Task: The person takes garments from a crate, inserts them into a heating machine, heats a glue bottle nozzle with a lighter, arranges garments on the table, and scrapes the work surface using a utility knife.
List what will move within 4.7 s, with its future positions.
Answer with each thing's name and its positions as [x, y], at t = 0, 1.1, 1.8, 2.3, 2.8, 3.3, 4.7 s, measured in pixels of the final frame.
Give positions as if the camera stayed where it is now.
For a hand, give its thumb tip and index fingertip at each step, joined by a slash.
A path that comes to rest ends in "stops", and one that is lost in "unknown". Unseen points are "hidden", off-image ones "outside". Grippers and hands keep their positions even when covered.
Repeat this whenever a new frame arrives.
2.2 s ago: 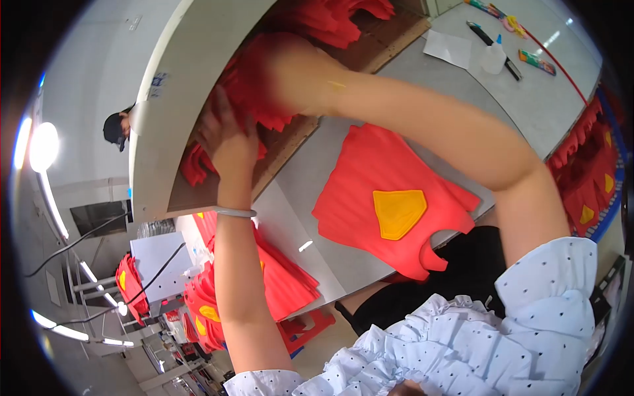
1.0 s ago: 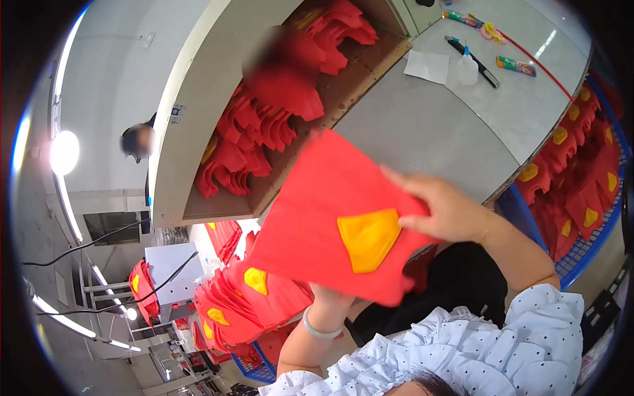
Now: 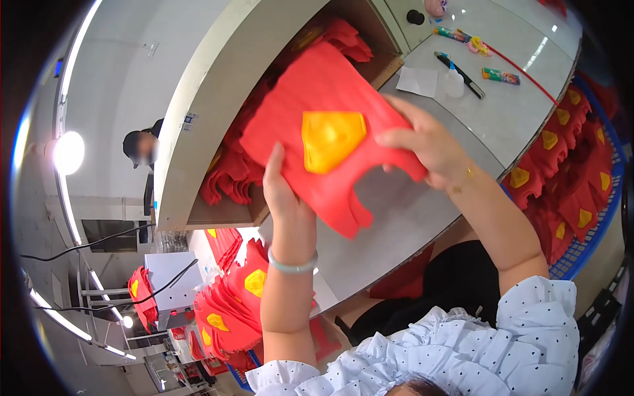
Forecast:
stack of red capes with yellow emblem: [325, 131] [321, 49] [316, 46] [321, 50] stops
glue bottle with blue nozzle: [454, 82] [454, 82] [454, 82] [454, 82] [454, 82] [454, 82] [378, 224]
colorful lighter: [500, 76] [500, 76] [500, 76] [500, 76] [500, 76] [500, 76] [357, 178]
left hand: [285, 144]/[292, 129] [317, 279]/[323, 266] [340, 297]/[349, 285] [335, 322]/[337, 310] outside outside [337, 259]/[345, 249]
right hand: [377, 137]/[362, 105] [346, 28]/[341, 29] [325, 36]/[347, 19] [412, 222]/[398, 192] [408, 214]/[398, 193] [445, 92]/[462, 65] [352, 163]/[357, 165]

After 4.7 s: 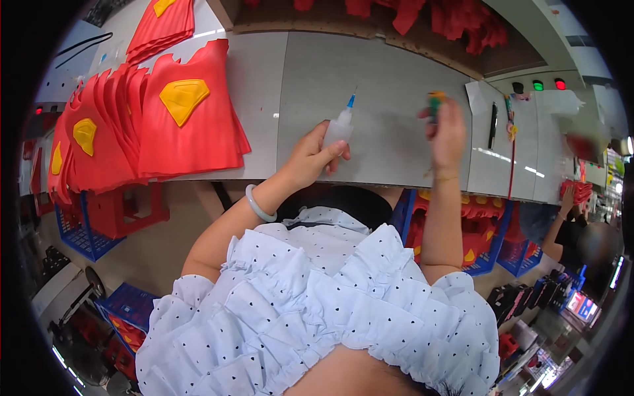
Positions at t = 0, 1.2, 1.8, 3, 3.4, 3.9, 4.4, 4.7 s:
colorful lighter: [434, 109] [384, 105] [382, 105] stops
right hand: [450, 103]/[435, 100] [390, 89]/[384, 110] [391, 90]/[382, 111] [386, 91]/[379, 106] stops

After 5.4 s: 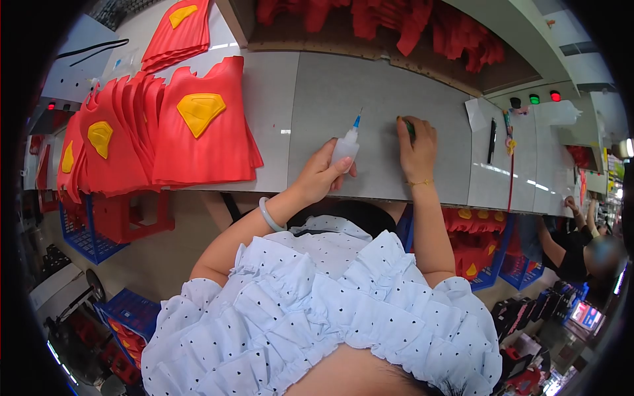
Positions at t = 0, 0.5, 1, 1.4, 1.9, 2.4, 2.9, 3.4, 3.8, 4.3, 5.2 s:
glue bottle with blue nozzle: [346, 149] [356, 154] [430, 132] [495, 136] [490, 135] stops
stack of red capes with yellow emblem: [203, 127] [203, 127] [203, 127] [203, 127] [203, 127] [203, 127] [203, 127] [203, 127] [208, 120] [206, 121] [271, 147]
left hand: [349, 157]/[351, 149] [357, 169]/[351, 152] [356, 175]/[358, 156] [355, 174]/[357, 166] [349, 183]/[351, 174] [329, 180]/[331, 147] [329, 179]/[329, 147] [219, 148]/[187, 122] [189, 110]/[159, 109] [192, 101]/[162, 111] [244, 133]/[242, 112]
right hand: [400, 123]/[405, 120] [357, 162]/[362, 147] [427, 135]/[431, 127] [489, 134]/[498, 138] [480, 150]/[498, 151] [452, 162]/[468, 152] [451, 163]/[467, 151] [451, 162]/[467, 151] [455, 166]/[470, 156] [240, 114]/[243, 110] [290, 143]/[284, 131]

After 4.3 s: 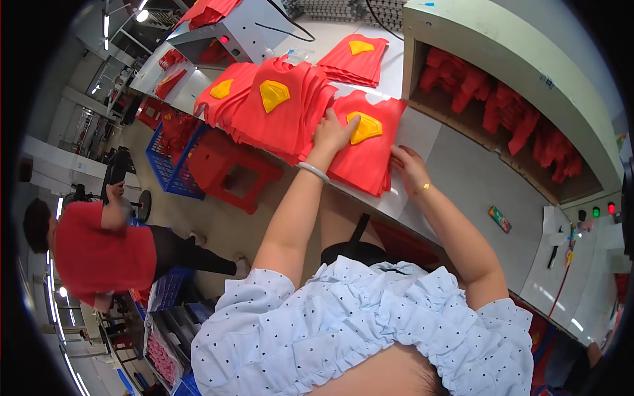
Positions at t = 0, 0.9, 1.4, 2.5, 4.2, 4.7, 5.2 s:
stack of red capes with yellow emblem: [361, 139] [405, 180] [334, 178] [221, 75] [226, 71] stops
left hand: [360, 118]/[329, 111] [399, 158]/[397, 145] [305, 168]/[308, 143] [210, 72]/[214, 73] [179, 62]/[178, 61] unknown
right hand: [395, 146]/[393, 145] [423, 182]/[418, 174] [394, 187]/[391, 165] [408, 189]/[407, 183] [403, 189]/[403, 183] [426, 203]/[425, 198] [442, 233]/[443, 229]

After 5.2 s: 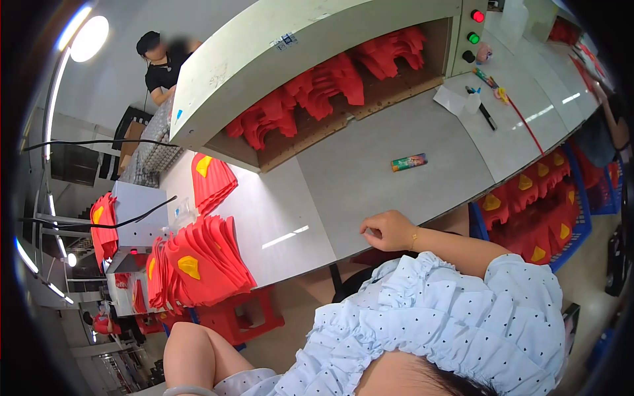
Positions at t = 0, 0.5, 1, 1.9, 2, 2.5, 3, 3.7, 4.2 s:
right hand: [370, 236]/[367, 233] [368, 238]/[364, 235] [369, 240]/[367, 238] [366, 241]/[363, 237] [364, 240]/[360, 236] outside outside unknown

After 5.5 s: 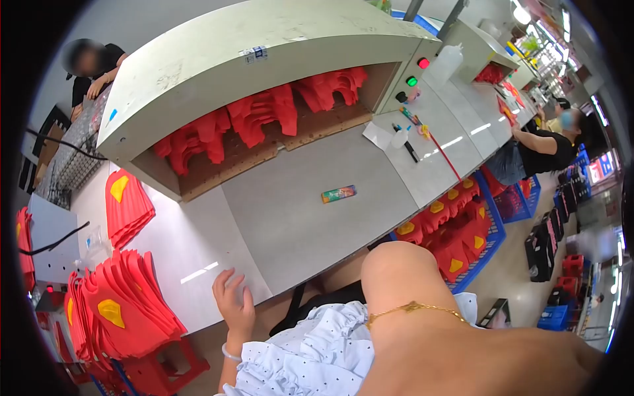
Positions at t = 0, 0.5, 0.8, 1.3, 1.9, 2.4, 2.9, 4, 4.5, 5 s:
left hand: [247, 290]/[241, 277] outside unknown

